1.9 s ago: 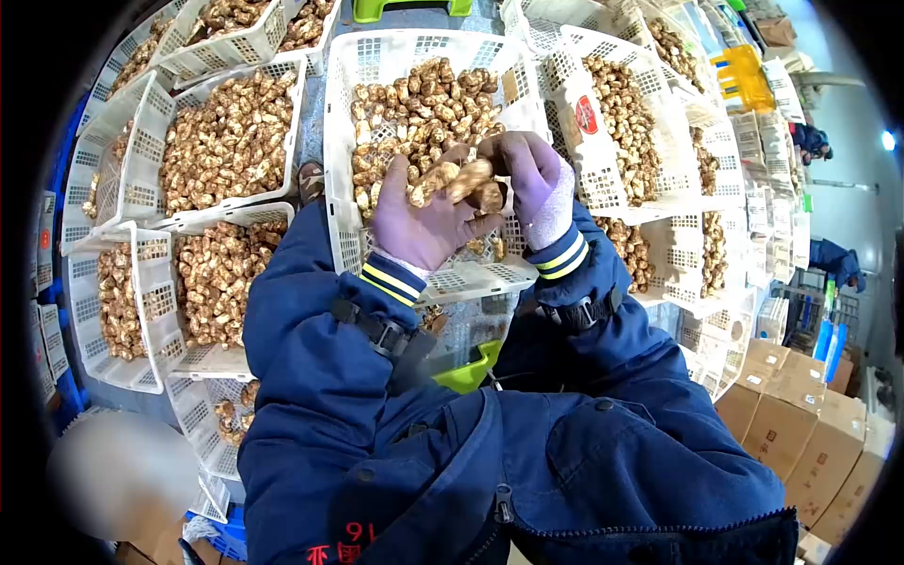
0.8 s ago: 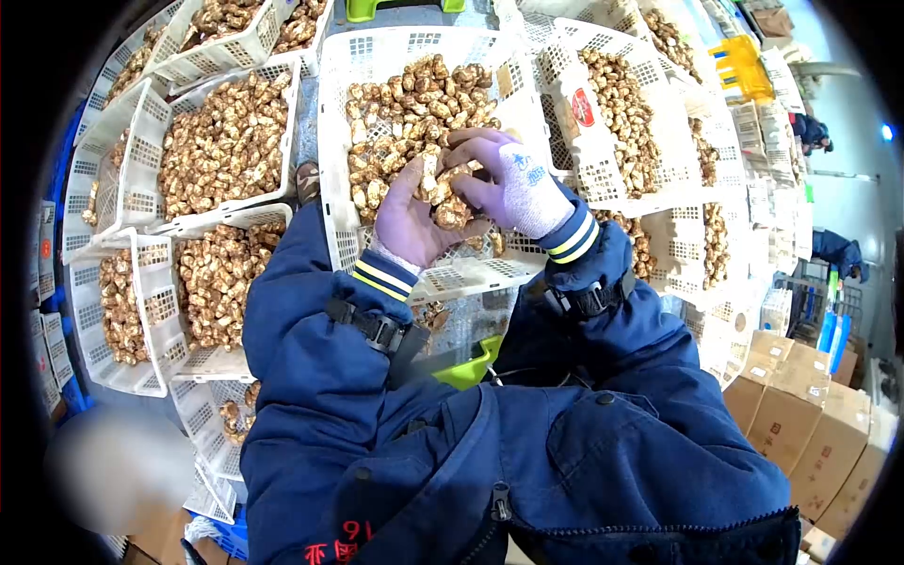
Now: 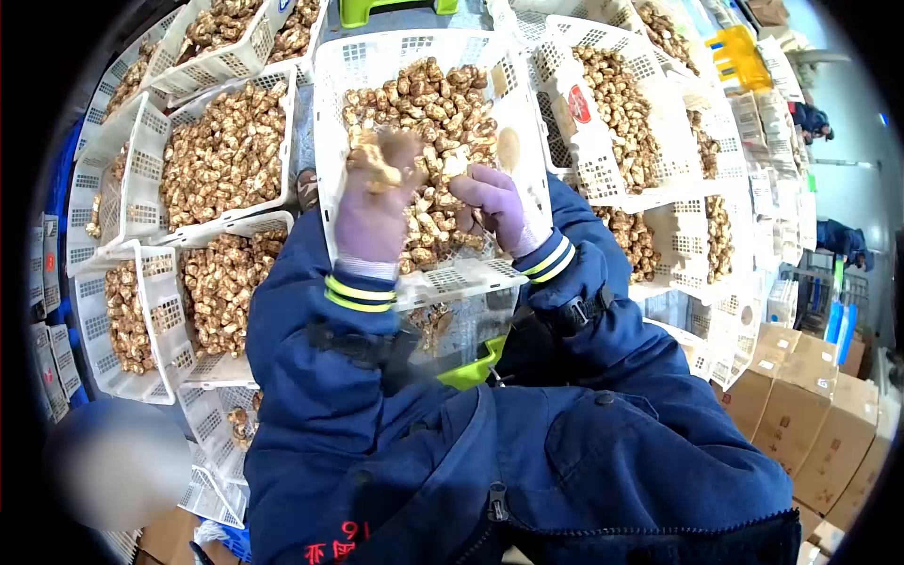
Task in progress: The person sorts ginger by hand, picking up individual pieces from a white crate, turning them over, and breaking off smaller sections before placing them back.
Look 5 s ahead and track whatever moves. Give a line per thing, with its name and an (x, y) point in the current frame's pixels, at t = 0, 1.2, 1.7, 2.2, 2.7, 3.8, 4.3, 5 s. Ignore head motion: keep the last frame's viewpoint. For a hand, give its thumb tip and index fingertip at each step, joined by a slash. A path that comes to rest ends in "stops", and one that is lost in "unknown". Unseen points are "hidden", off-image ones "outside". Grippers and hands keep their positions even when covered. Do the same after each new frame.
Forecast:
handful of ginger pieces: hidden hidden hidden hidden (321, 198) (385, 220) hidden hidden
left hand: (355, 164)/(370, 137) (291, 172)/(316, 164) (315, 165)/(338, 153) (348, 161)/(355, 153) (320, 180)/(316, 159) (381, 170)/(402, 177) (396, 190)/(415, 201) (469, 252)/(485, 258)
right hand: (460, 186)/(462, 207) (440, 106)/(442, 89) (461, 156)/(467, 149) (428, 200)/(414, 182) (429, 156)/(420, 143) (386, 131)/(385, 126) (387, 145)/(389, 129) (409, 173)/(407, 160)

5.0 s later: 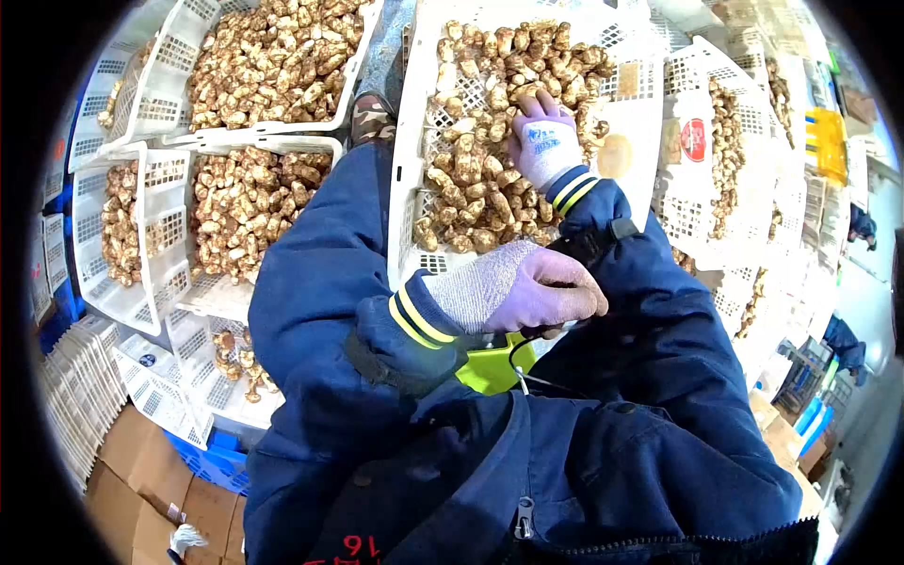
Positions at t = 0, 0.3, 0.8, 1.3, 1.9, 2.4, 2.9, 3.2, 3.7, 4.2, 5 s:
handful of ginger pieces: hidden hidden hidden hidden hidden (549, 265) (566, 332) (552, 302) (524, 268) (523, 261) (508, 218)
left hand: (590, 310)/(598, 315) (590, 330)/(593, 335) (585, 336)/(584, 335) (586, 327)/(580, 333) (566, 298)/(571, 293) (574, 251)/(578, 230) (607, 320)/(608, 323) (587, 302)/(602, 277) (558, 276)/(564, 234) (543, 216)/(546, 216) (509, 166)/(521, 179)
right hand: (507, 147)/(508, 131) (471, 204)/(462, 178) (522, 110)/(510, 88) (467, 173)/(458, 153) (507, 131)/(498, 128) (558, 153)/(546, 140) (535, 139)/(523, 114) (536, 138)/(526, 121) (515, 152)/(513, 139) (504, 151)/(506, 139) (494, 113)/(490, 99)

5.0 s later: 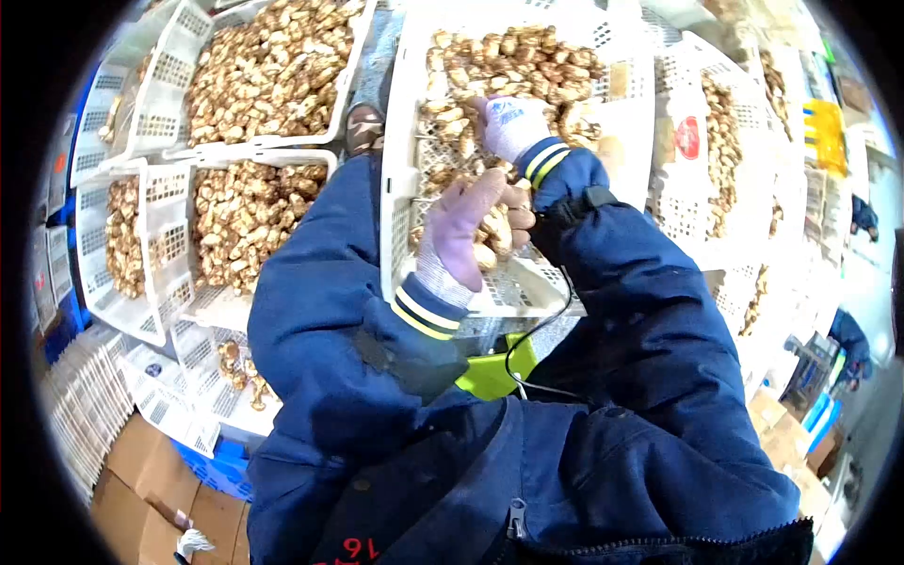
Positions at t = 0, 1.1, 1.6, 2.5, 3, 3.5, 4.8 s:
handful of ginger pieces: (493, 226) (519, 241) (491, 238) (494, 220) (488, 215) (468, 213) hidden
left hand: (490, 175)/(506, 187) (540, 231)/(549, 203) (506, 225)/(538, 231) (506, 188)/(529, 187) (470, 163)/(503, 163) (446, 161)/(488, 166) (467, 92)/(465, 68)
right hand: (483, 120)/(479, 107) (478, 59)/(473, 36) (474, 129)/(472, 116) (447, 56)/(447, 50) (499, 74)/(482, 51) (441, 59)/(434, 39) (677, 183)/(664, 161)

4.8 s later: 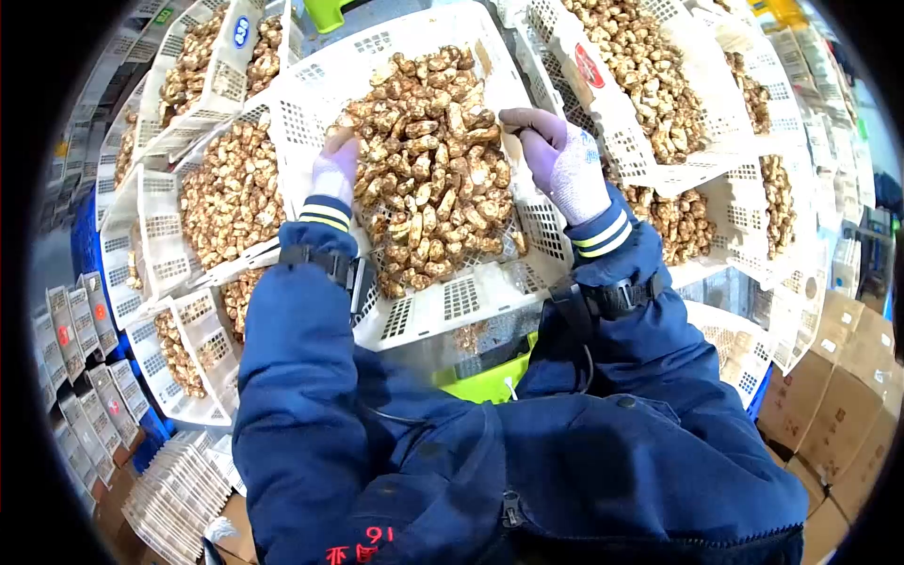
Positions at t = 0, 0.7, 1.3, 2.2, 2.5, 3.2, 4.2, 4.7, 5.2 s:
left hand: (356, 152)/(350, 133) (405, 143)/(408, 144) (450, 168)/(415, 163) (447, 148)/(449, 122) (435, 162)/(453, 144) (373, 196)/(380, 172) (473, 236)/(482, 207) (466, 185)/(465, 166) (460, 226)/(457, 215)

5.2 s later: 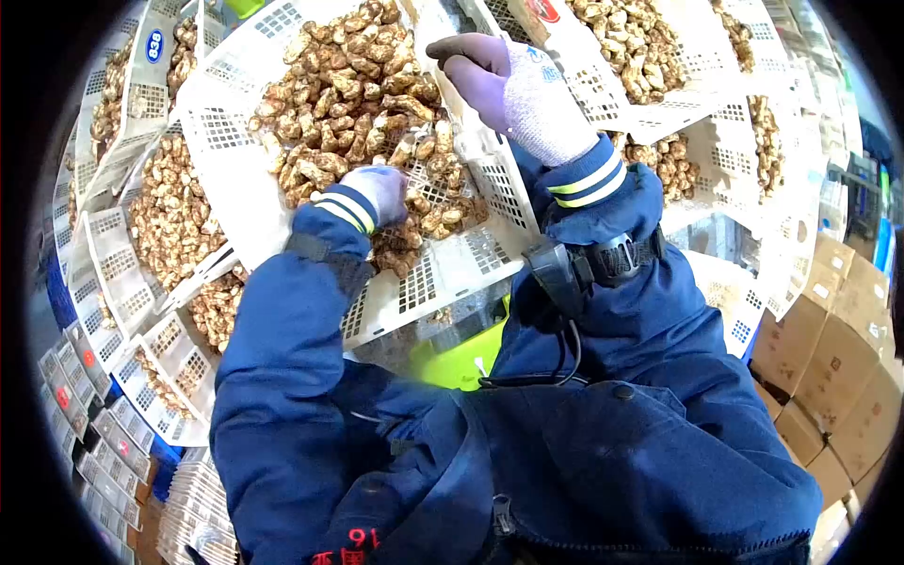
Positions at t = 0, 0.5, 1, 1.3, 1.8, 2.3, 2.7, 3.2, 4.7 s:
small bunch of ginger pieces: hidden hidden hidden hidden hidden hidden (312, 200) (393, 176) hidden
left hand: (404, 201)/(400, 188) (458, 137)/(443, 118) (269, 157)/(269, 139) (329, 214)/(336, 190) (387, 205)/(369, 182) (420, 229)/(389, 225) (298, 164)/(339, 162) (399, 187)/(397, 167) (356, 188)/(342, 152)
right hand: (451, 66)/(437, 53) (446, 67)/(432, 57) (423, 101)/(415, 91) (420, 178)/(414, 154) (447, 202)/(448, 192) (442, 198)/(445, 188) (422, 186)/(424, 172) (418, 183)/(428, 176) (412, 171)/(410, 157)

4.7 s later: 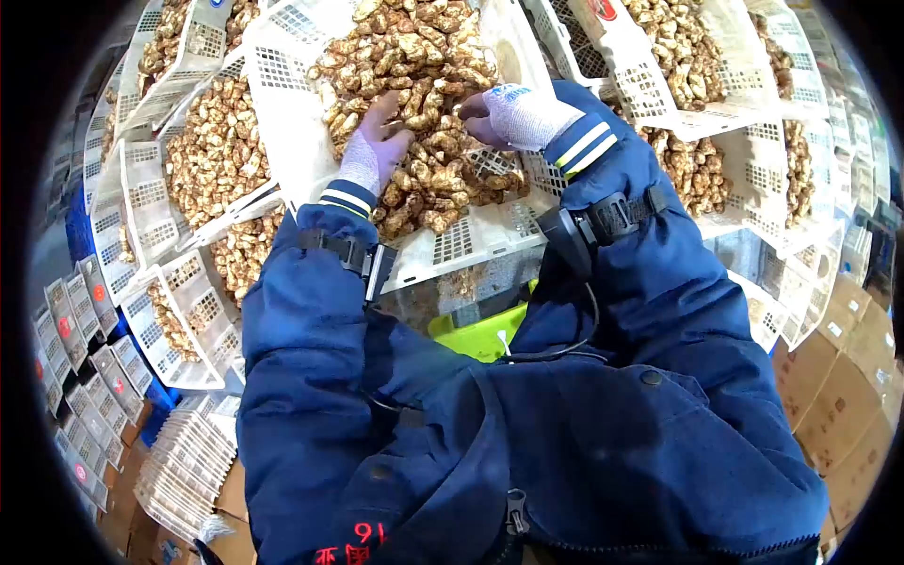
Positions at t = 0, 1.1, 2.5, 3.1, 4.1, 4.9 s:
left hand: (411, 138)/(401, 105) (309, 136)/(338, 123) (397, 198)/(406, 179) (434, 129)/(419, 108) (411, 209)/(411, 184) (290, 127)/(325, 114)
right hand: (469, 126)/(467, 117) (472, 123)/(471, 111) (490, 53)/(481, 43) (481, 69)/(472, 58) (475, 80)/(470, 69) (396, 127)/(396, 137)

